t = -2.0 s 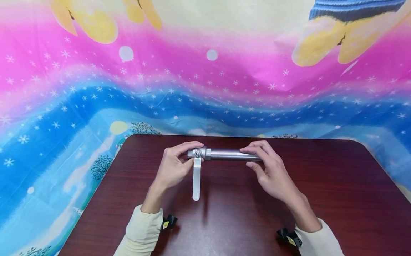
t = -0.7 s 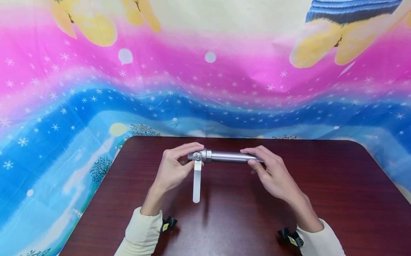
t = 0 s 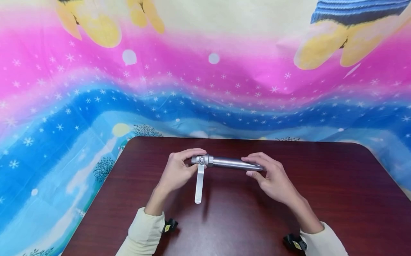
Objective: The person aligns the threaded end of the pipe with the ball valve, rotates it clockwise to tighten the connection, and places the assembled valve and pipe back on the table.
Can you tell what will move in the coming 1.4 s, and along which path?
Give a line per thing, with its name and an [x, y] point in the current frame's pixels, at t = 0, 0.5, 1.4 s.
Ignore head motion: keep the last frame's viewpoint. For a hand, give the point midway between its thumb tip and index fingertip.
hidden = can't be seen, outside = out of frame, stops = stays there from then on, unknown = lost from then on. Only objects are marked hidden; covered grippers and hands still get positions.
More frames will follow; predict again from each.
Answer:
steel ball valve with lever handle: [202, 161] [206, 171] [209, 182]
threaded steel pipe: [238, 164] [240, 174] [240, 184]
left hand: [204, 159] [208, 170] [212, 182]
right hand: [247, 167] [249, 178] [249, 186]

